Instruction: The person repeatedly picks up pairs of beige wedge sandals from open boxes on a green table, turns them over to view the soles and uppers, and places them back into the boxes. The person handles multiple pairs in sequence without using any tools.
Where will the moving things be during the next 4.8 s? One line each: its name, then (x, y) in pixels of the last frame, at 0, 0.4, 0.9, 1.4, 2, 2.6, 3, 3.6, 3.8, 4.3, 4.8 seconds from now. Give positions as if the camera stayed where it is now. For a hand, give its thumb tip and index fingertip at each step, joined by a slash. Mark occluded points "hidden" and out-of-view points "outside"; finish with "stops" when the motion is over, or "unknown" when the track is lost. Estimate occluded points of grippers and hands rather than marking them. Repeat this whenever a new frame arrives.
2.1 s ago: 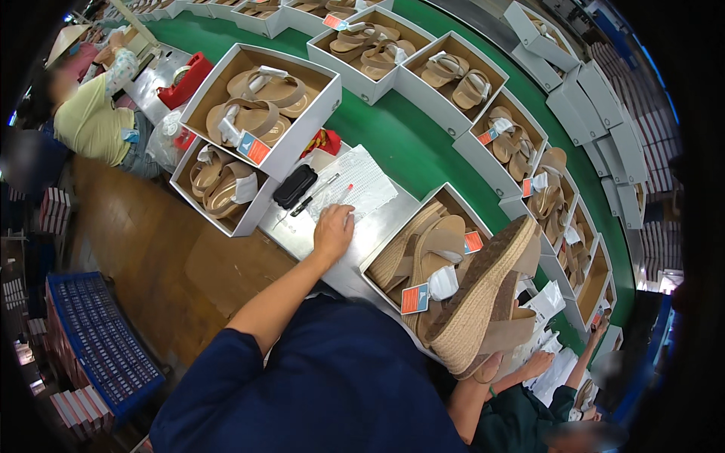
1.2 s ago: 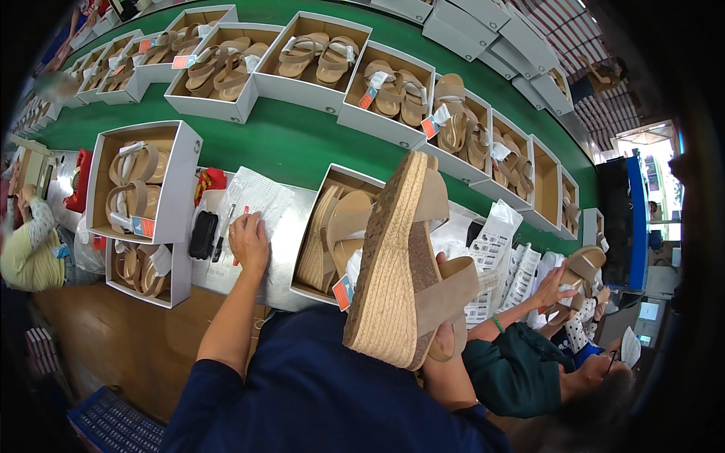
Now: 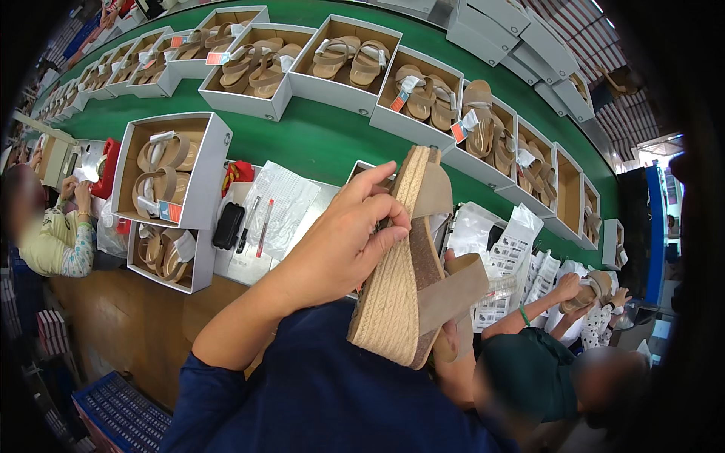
beige wedge sandal: (410, 263) (409, 260) (438, 248) (470, 233) (457, 209) (463, 210) (444, 235) (441, 269) (434, 247) (430, 227) (434, 224)
beige wedge sandal with tag: (371, 232) (371, 232) (371, 232) (383, 250) (363, 198) (378, 210) (348, 257) (337, 268) (344, 245) (346, 226) (347, 221)
left hand: (399, 235)/(398, 227) (400, 221)/(391, 178) (349, 239)/(333, 218) (375, 236)/(355, 219) (325, 172)/(367, 165) (331, 175)/(377, 174) (337, 225)/(402, 250) (330, 270)/(377, 264) (332, 253)/(324, 193) (339, 242)/(310, 194) (327, 240)/(305, 201)
right hand: (453, 254)/(415, 235) (443, 270)/(419, 241) (486, 253)/(451, 226) (497, 234)/(464, 216) (491, 227)/(489, 200) (493, 227)/(482, 200) (460, 243)/(406, 247) (456, 286)/(423, 257) (437, 262)/(452, 224) (428, 261)/(468, 224) (430, 262)/(469, 225)

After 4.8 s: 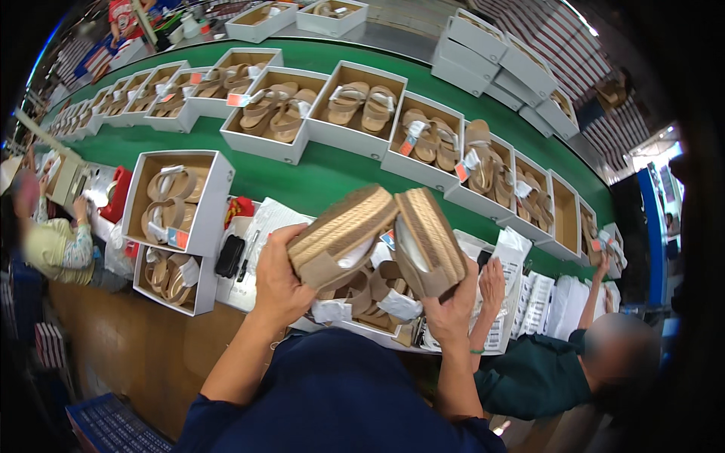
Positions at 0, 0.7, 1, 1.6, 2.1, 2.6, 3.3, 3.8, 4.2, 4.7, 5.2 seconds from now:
beige wedge sandal: (423, 251) (416, 262) (447, 261) (436, 263) (425, 265) (423, 262) (410, 264) (396, 277) (378, 277) stops
beige wedge sandal with tag: (340, 247) (350, 280) stops
white shoebox with sandals: (426, 140) (426, 140) (426, 140) (426, 140) (426, 140) (426, 140) (426, 140) (426, 140) (426, 140) (443, 136) (436, 144)
white shoebox: (531, 198) (531, 198) (531, 198) (531, 198) (531, 198) (531, 198) (531, 198) (531, 198) (531, 198) (534, 205) (540, 183)
left hand: (322, 265)/(303, 229) (320, 250)/(318, 223) (272, 247)/(269, 239) (283, 249)/(281, 246) (281, 250)/(281, 248) (283, 253)/(280, 248) (388, 262)/(390, 245) (318, 247)/(315, 238) (322, 229)/(321, 221) (401, 146)/(392, 146) (391, 142)/(381, 147)
right hand: (421, 287)/(456, 250) (422, 289)/(448, 262) (457, 289)/(485, 258) (445, 294)/(471, 261) (436, 300)/(465, 270) (433, 298)/(463, 269) (415, 303)/(451, 266) (413, 277)/(406, 269) (493, 219)/(492, 216) (549, 238)/(554, 237) (560, 224)/(562, 221)

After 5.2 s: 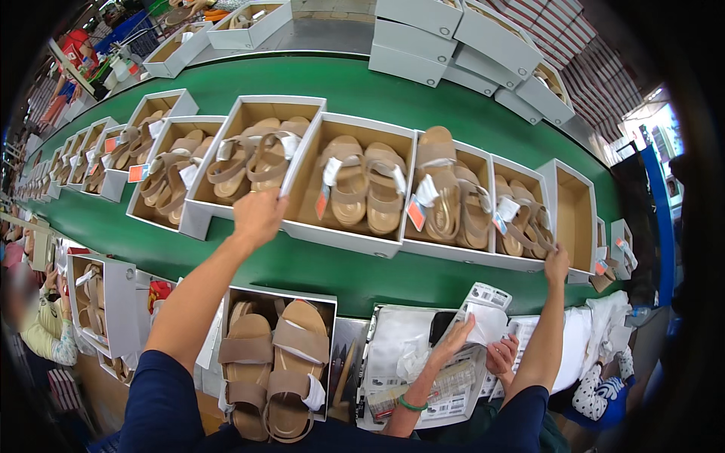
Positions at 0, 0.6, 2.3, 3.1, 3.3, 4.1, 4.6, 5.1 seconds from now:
beige wedge sandal: (297, 368) (297, 368) (333, 338) (462, 250) (461, 242) (420, 286) stops
beige wedge sandal with tag: (247, 371) (247, 371) (247, 371) (247, 371) (247, 371) (342, 373) (365, 363) (456, 216)
white shoebox with sandals: (351, 185) (306, 169) (269, 178) stops
white shoebox with sandals: (451, 198) (388, 178) (338, 218) stops
white shoebox: (521, 215) (471, 193) (477, 173) stops
left hand: (286, 197)/(277, 204) (234, 176)/(224, 181) (279, 362)/(274, 336) (355, 266)/(338, 244) (374, 268)/(358, 242) (340, 394)/(321, 356) (314, 379)/(339, 354) (422, 296)/(380, 262)
right hand: (553, 249)/(557, 243) (500, 225)/(504, 219) (424, 380)/(436, 327) (485, 265)/(458, 251) (483, 255)/(471, 237) (469, 297)/(468, 290) (404, 348)/(407, 351) (503, 220)/(532, 198)

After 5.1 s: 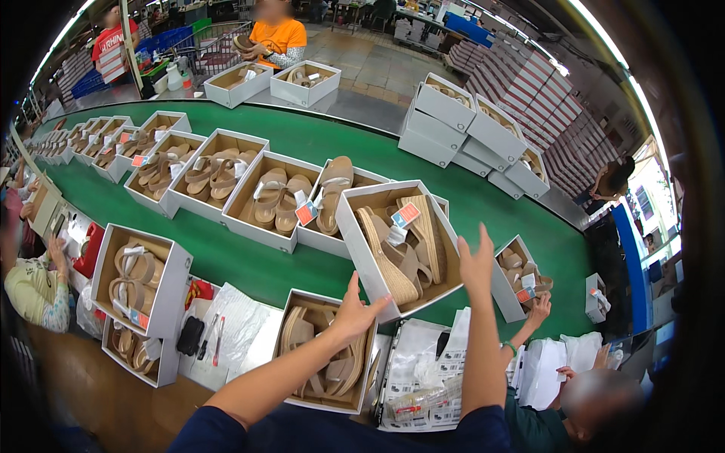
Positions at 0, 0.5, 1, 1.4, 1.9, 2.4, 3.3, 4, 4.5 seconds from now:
beige wedge sandal: (389, 255) (379, 225) (353, 103) (360, 112) (360, 112) (360, 112) (360, 112) hidden hidden
beige wedge sandal with tag: (421, 240) (421, 197) (376, 109) (386, 119) (386, 119) (386, 119) (386, 119) hidden hidden
white shoebox with sandals: (324, 351) (324, 351) (324, 351) (324, 351) (324, 351) (324, 351) (332, 197) (376, 105) (375, 93)
white shoebox: (402, 249) (399, 207) (361, 108) (372, 120) stops
beige wedge sandal with tag: hidden hidden (403, 227) (403, 227) (403, 227) (403, 227) (439, 247) (425, 239) (424, 239)
beige wedge sandal: hidden hidden hidden hidden (433, 225) (433, 225) (465, 248) (456, 248) (457, 247)
left hand: (389, 296)/(355, 273) (310, 307)/(309, 295) (273, 329)/(273, 321) (270, 331)/(269, 323) (262, 321)/(263, 316) (260, 352)/(255, 342) (267, 239)/(269, 234) (360, 116)/(344, 127) (388, 109)/(378, 111)
right hand: (460, 241)/(487, 225) (459, 257)/(457, 252) (377, 131)/(375, 135) (378, 132)/(375, 136) (379, 343)/(379, 340) (421, 238)/(430, 242) (458, 270)/(457, 283) (441, 282)/(446, 274) (442, 281)/(444, 279)

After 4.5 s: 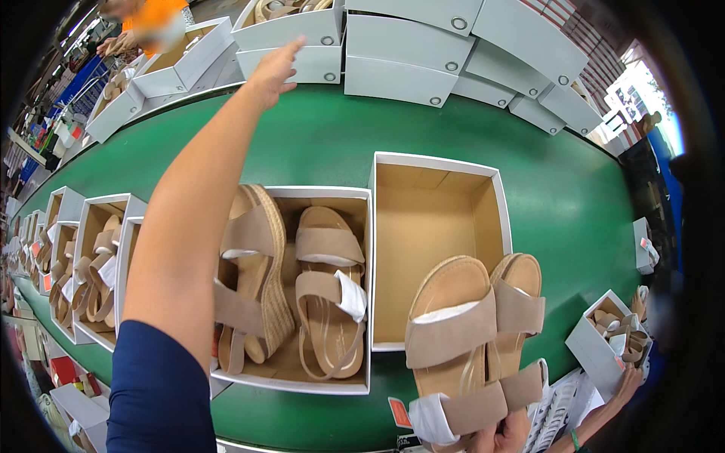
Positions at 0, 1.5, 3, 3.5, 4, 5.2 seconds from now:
beige wedge sandal: (515, 328) outside hidden outside outside outside

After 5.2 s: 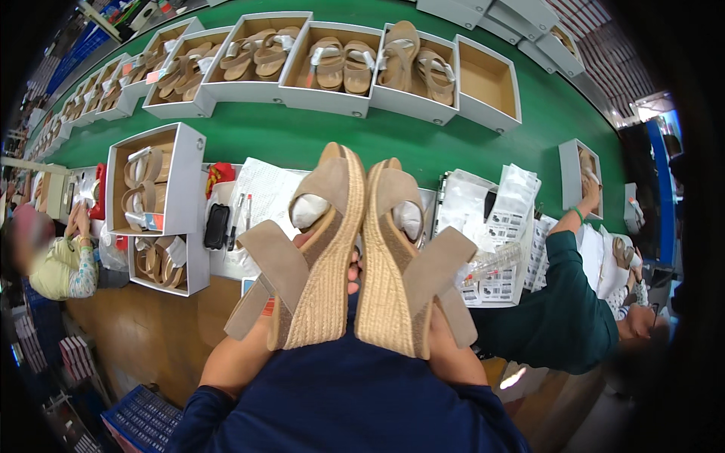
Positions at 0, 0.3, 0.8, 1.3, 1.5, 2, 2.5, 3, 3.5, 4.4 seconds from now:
beige wedge sandal with tag: (312, 251) (310, 256) (313, 247) (316, 222) (317, 216) (316, 236) (314, 212) (299, 195) (326, 189) (295, 193)
beige wedge sandal: (406, 260) (410, 268) (412, 236) (415, 212) (415, 213) (422, 225) (403, 199) (420, 182) (394, 175) (375, 185)
left hand: (305, 228)/(354, 250) (309, 235)/(358, 254) (292, 259)/(298, 209) (303, 241)/(277, 194) (303, 239)/(277, 195) (300, 242)/(282, 183) (265, 216)/(308, 197) (261, 185)/(293, 168) (306, 200)/(333, 191) (275, 211)/(315, 191)
right hand: (419, 235)/(376, 230) (410, 239)/(361, 241) (428, 246)/(457, 188) (444, 241)/(472, 182) (436, 237)/(472, 190) (432, 240)/(469, 190) (444, 186)/(412, 166) (477, 171)/(455, 152) (435, 183)/(398, 172) (440, 190)/(438, 168)

